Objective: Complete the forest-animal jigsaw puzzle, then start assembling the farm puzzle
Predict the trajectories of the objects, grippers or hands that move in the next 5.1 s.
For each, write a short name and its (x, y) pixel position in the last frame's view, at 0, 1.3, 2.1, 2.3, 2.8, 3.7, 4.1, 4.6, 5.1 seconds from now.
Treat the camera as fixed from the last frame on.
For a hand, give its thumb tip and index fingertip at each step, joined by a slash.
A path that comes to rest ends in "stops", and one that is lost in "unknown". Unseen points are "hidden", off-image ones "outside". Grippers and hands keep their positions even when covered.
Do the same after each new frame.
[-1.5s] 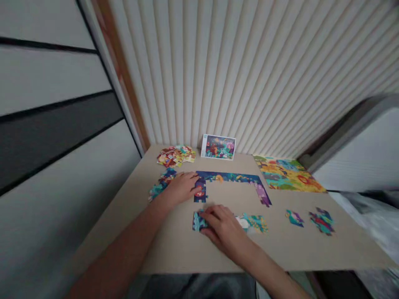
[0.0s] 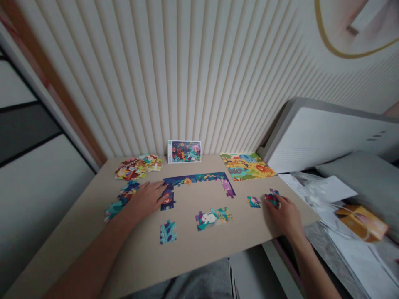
teal leaf corner puzzle piece: (168, 232) (168, 232) (169, 246) (167, 235) (165, 237) (168, 235) stops
red and teal edge puzzle piece: (272, 199) (165, 218) stops
purple and teal edge puzzle piece: (254, 202) (254, 202) (254, 202) (254, 202) (254, 202) (254, 202) (254, 202) (253, 204) (244, 209)
left hand: (167, 195)/(169, 187) (166, 209)/(171, 195) (168, 209)/(171, 195) (168, 208)/(171, 194) (168, 209)/(171, 195) (157, 257)/(168, 238) stops
right hand: (267, 201)/(272, 195) (172, 224)/(167, 218) (175, 253)/(167, 242) (173, 244)/(166, 235) (170, 243)/(165, 235) (224, 238)/(216, 223) (232, 235)/(225, 222) (255, 210)/(251, 202) (249, 216)/(247, 205)

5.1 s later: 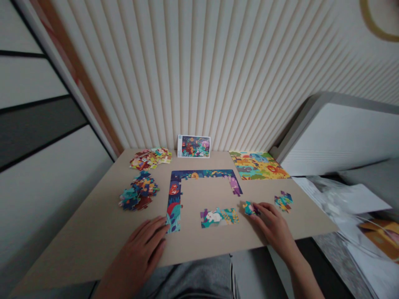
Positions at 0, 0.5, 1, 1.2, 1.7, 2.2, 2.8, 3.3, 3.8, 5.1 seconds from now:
purple and teal edge puzzle piece: (250, 208) (242, 212) (243, 212) (243, 211) (244, 212) (243, 212) (240, 199) (239, 199) (240, 202) (243, 208)
yellow flower edge puzzle piece: hidden hidden hidden hidden hidden hidden (283, 201) (283, 201) (283, 201) (239, 207)
right hand: (255, 216)/(253, 205) (248, 219)/(243, 209) (249, 216)/(243, 208) (249, 216)/(243, 207) (250, 216)/(246, 205) (250, 216)/(247, 206) (244, 199)/(241, 194) (243, 205)/(239, 197) (247, 210)/(241, 203) (246, 215)/(243, 198)

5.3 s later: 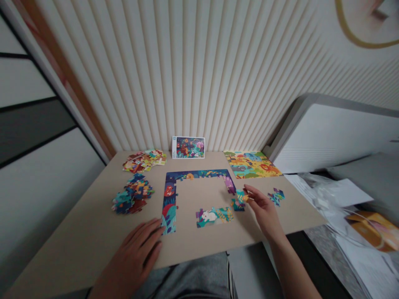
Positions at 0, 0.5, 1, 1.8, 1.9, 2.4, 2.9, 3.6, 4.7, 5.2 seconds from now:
purple and teal edge puzzle piece: (238, 205) (238, 205) (238, 205) (238, 205) (238, 205) (239, 205) (244, 203) (207, 221) stops
white rabbit puzzle section: (214, 216) (214, 216) (214, 216) (212, 215) (213, 215) (226, 218) (226, 218) hidden (226, 214) (237, 212)
yellow flower edge puzzle piece: (242, 196) (231, 201) (196, 232) (185, 235) (183, 233) (188, 230) (193, 223) (195, 221) stops
left hand: (158, 247)/(165, 228) (159, 246)/(166, 229) (186, 247)/(196, 225) (187, 244)/(184, 227) (185, 242)/(182, 225) (190, 240)/(187, 225) (196, 232)/(191, 218) (198, 238)/(203, 226) (200, 243)/(203, 224) (196, 239)/(201, 224)
right hand: (248, 198)/(245, 187) (235, 201)/(231, 192) (199, 227)/(192, 210) (208, 231)/(200, 216) (213, 236)/(204, 219) (244, 214)/(234, 203) (249, 211)/(244, 199) (211, 230)/(205, 210) (222, 226)/(215, 219) (213, 232)/(206, 218)

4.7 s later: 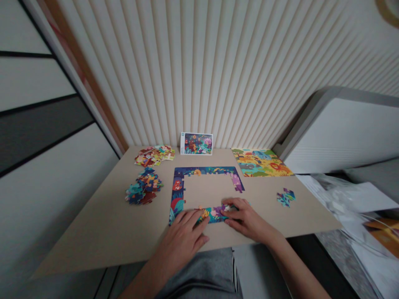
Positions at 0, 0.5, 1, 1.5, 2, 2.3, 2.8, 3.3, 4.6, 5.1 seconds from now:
white rabbit puzzle section: (233, 211) (244, 210) (244, 212) (244, 212) (244, 212) (244, 212) (244, 212) (244, 212) (243, 210) (241, 209)
blue foliage edge puzzle piece: (284, 199) (284, 199) (284, 199) (284, 199) (284, 202) (281, 204) (276, 202) (204, 213) (191, 216) (191, 216)
left hand: (206, 237)/(210, 219) (203, 233)/(207, 219) (202, 236)/(207, 225) (203, 241)/(210, 228) (202, 240)/(209, 230) (192, 242)/(201, 236) (175, 229)/(181, 221) (177, 228)/(184, 219) stops
right hand: (229, 223)/(221, 215) (220, 228)/(213, 213) (215, 224)/(207, 217) (261, 204)/(256, 195) (284, 212)/(282, 207) (282, 211)/(278, 202) (278, 204)/(277, 198) (209, 206)/(212, 204) (210, 221)/(203, 208) (207, 221)/(198, 213)

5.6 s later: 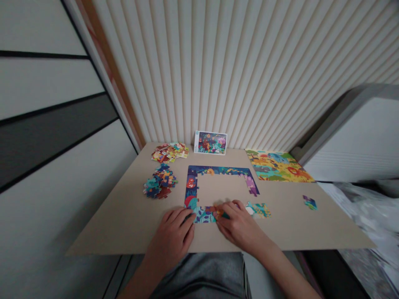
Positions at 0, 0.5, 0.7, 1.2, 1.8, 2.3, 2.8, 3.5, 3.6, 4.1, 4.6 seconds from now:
purple and green edge puzzle piece: (310, 203) (310, 203) (310, 203) (311, 203) (292, 203) (260, 202) (259, 202) stops
left hand: (192, 226)/(199, 217) (192, 226)/(199, 217) (191, 226)/(198, 217) (192, 227)/(197, 217) (191, 228)/(196, 217) (192, 227)/(196, 217) (191, 228)/(196, 217) (191, 224)/(194, 208) stops
right hand: (220, 222)/(216, 221) (213, 230)/(211, 216) (219, 237)/(217, 214) (310, 204)/(310, 201) (295, 198)/(292, 197) (263, 196)/(263, 195) (260, 198)/(259, 198) (254, 202)/(253, 200) (253, 203)/(253, 201) (255, 208)/(252, 197) (252, 207)/(252, 198)

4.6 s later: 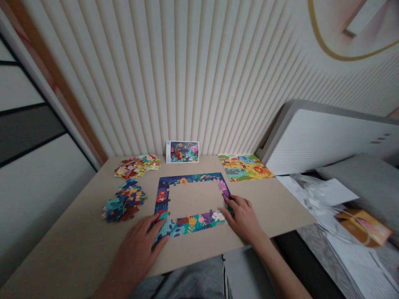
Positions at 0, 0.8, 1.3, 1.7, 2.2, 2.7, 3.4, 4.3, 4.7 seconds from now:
blue and orange inner puzzle piece: hidden hidden hidden hidden hidden hidden hidden (137, 197) (179, 193)
left hand: (165, 236)/(165, 221) (177, 207)/(172, 189) (180, 192)/(176, 179) (172, 208)/(171, 192) (168, 227)/(168, 206) (164, 229)/(168, 212) (156, 219)/(161, 208) (137, 193)/(140, 189) (177, 193)/(178, 188)
right hand: (224, 209)/(224, 200) (224, 197)/(223, 189) (213, 185)/(212, 177) (224, 193)/(221, 184) (229, 209)/(227, 195) (232, 208)/(230, 201) (234, 207)/(234, 195) (235, 208)/(233, 201) (197, 198)/(194, 190)

